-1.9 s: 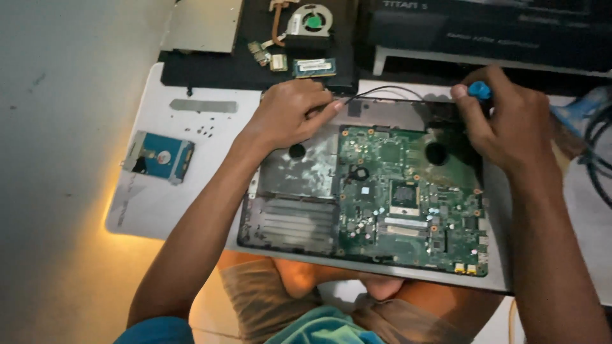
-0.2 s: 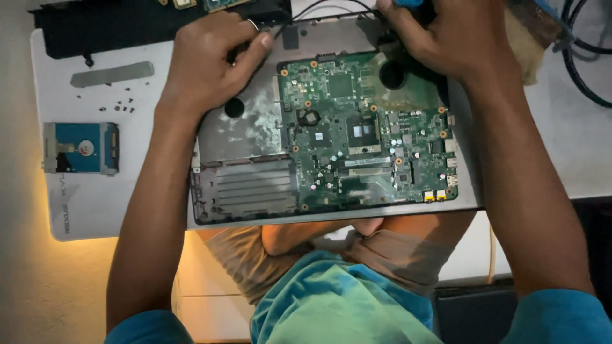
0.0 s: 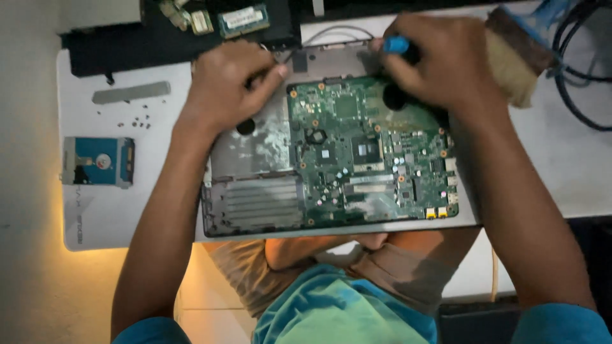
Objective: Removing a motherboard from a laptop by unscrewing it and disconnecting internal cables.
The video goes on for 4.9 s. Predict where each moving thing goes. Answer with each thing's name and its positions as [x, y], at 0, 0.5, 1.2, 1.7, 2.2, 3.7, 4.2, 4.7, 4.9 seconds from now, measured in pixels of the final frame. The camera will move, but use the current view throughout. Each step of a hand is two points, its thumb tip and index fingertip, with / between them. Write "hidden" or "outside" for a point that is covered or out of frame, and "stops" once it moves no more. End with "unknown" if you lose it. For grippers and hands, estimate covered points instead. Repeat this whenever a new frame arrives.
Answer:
blue and black screwdriver: [395, 47] [370, 89] [481, 5] [424, 43] [397, 55] [453, 24] [433, 17] [341, 80] [341, 81]
left hand: [280, 68]/[268, 73] [302, 92]/[279, 97] [302, 96]/[304, 81] [305, 100]/[303, 81] [304, 99]/[301, 82] [288, 96]/[277, 89] [272, 93]/[285, 67] [256, 80]/[276, 78] [258, 80]/[273, 79]
right hand: [385, 50]/[393, 43] [359, 89]/[363, 81] outside [430, 14]/[419, 30] [396, 34]/[395, 48] [487, 15]/[474, 10] outside [340, 85]/[320, 73] [330, 82]/[322, 73]

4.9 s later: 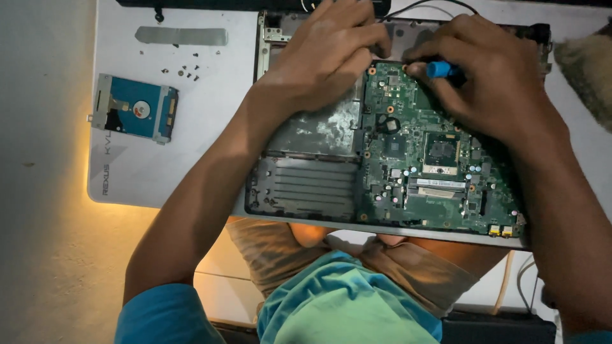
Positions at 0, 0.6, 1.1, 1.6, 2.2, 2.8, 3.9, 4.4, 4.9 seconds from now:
blue and black screwdriver: [442, 71] [444, 67] hidden hidden hidden [564, 26] hidden hidden [534, 208]
left hand: [359, 53]/[374, 55] [390, 77]/[397, 54] [385, 65]/[391, 52] [381, 71]/[390, 50] [389, 71]/[385, 57] [411, 67]/[381, 60] [406, 60]/[389, 48] [412, 65]/[392, 53] [407, 60]/[401, 43]
right hand: [426, 69]/[422, 57] [434, 74]/[423, 55] [531, 19]/[547, 28] [595, 41]/outside [579, 32]/[605, 31] [540, 4]/[562, 9] unknown

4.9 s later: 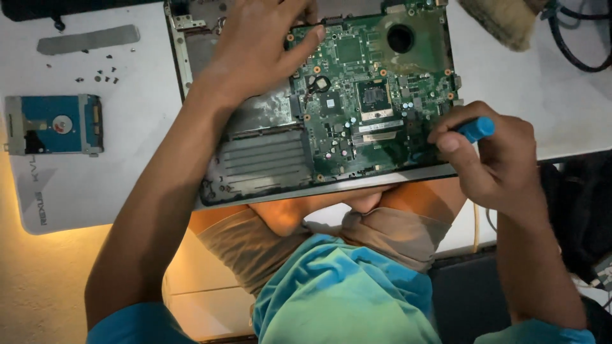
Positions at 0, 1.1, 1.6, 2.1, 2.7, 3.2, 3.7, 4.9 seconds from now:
blue and black screwdriver: [459, 135] [459, 142] [460, 147] [461, 147] [431, 129] hidden hidden hidden
left hand: [318, 32]/[310, 20] [318, 29]/[310, 18] [314, 26]/[308, 19] [315, 28]/[309, 19] [315, 37]/[309, 13] [418, 188]/[405, 157] [416, 188]/[417, 172] [400, 180]/[403, 163]
right hand: [442, 137]/[439, 138] [438, 142]/[438, 141] [439, 149]/[442, 143] [440, 150]/[443, 143] [447, 150]/[430, 122] [438, 164]/[465, 160] [433, 180]/[430, 168] [432, 191]/[441, 172]

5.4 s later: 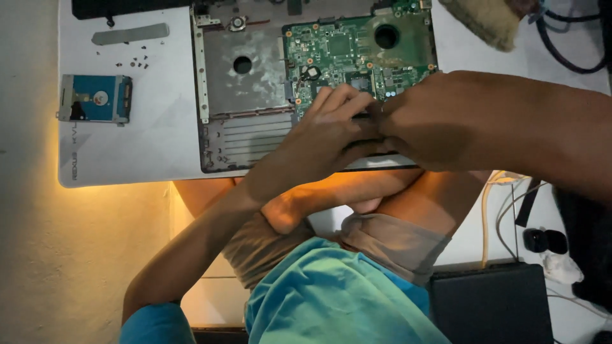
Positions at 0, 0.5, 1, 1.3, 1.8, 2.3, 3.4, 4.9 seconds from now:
left hand: [377, 151]/[379, 137] [378, 148]/[392, 139] [372, 143]/[385, 135] [366, 156]/[381, 131] [368, 157]/[380, 136] [372, 154]/[376, 141] [365, 164]/[379, 147] [365, 165]/[379, 147]
right hand: [401, 138]/[397, 134] [430, 143]/[432, 142] [408, 141]/[431, 148] [414, 137]/[423, 137] [411, 137]/[420, 145] [404, 136]/[414, 140] [418, 165]/[382, 121] [407, 150]/[416, 144]

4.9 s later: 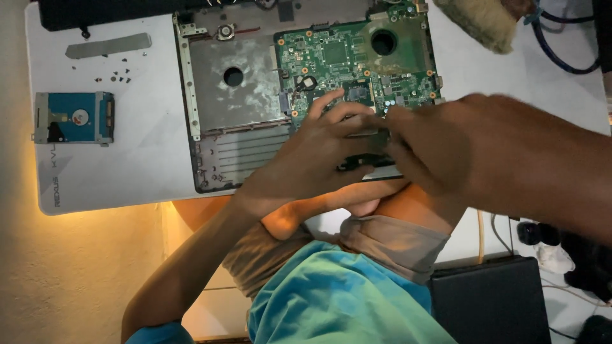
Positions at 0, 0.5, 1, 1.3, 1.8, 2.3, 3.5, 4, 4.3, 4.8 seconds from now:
blue and black screwdriver: hidden hidden hidden hidden hidden hidden hidden hidden [387, 110] outside
left hand: [365, 170]/[378, 152] [368, 170]/[382, 151] [376, 167]/[379, 150] [378, 167]/[383, 141] [378, 170]/[386, 147] [378, 169]/[383, 146] [377, 165]/[381, 145] [378, 161]/[385, 135] [320, 126]/[317, 119] [117, 75]/[120, 72]
right hand: [408, 155]/[417, 148] [404, 151]/[412, 129] [414, 168]/[378, 121] [420, 170]/[371, 118] [399, 159]/[396, 129] [403, 154]/[387, 121] [400, 163]/[406, 138] [408, 162]/[393, 140] [410, 124]/[401, 89] outside

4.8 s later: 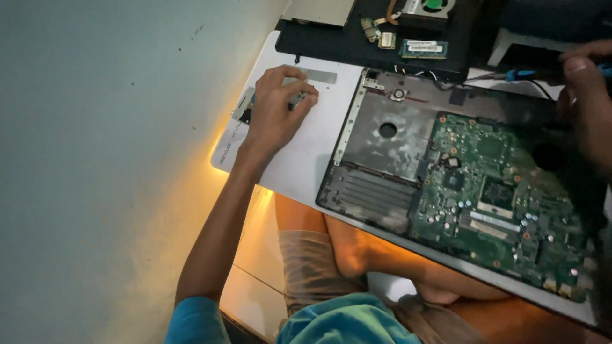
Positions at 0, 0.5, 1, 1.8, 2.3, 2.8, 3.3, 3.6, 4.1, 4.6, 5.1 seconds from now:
blue and black screwdriver: [545, 75] [572, 91] [596, 106] [590, 114] [577, 112] [577, 112] outside outside outside outside outside
green laptop motherboard: [502, 195] [502, 195] [502, 195] [507, 211] [510, 211] [508, 210] [513, 204] [511, 204] [522, 197] [523, 204] [521, 204]
left hand: [314, 99]/[315, 97] [431, 128]/[446, 120] [502, 146]/[501, 141] [484, 148]/[474, 128] [498, 147]/[498, 130] [493, 138]/[496, 129] [511, 145]/[500, 131] [511, 140]/[501, 130] [522, 132]/[510, 126] [525, 143]/[495, 140] [515, 142]/[509, 143]
right hand: [583, 68]/[575, 59] [604, 103]/[596, 98] [604, 103]/[610, 97] [590, 107]/[594, 106] [587, 108]/[588, 107] [590, 106]/[592, 106] outside outside outside outside outside

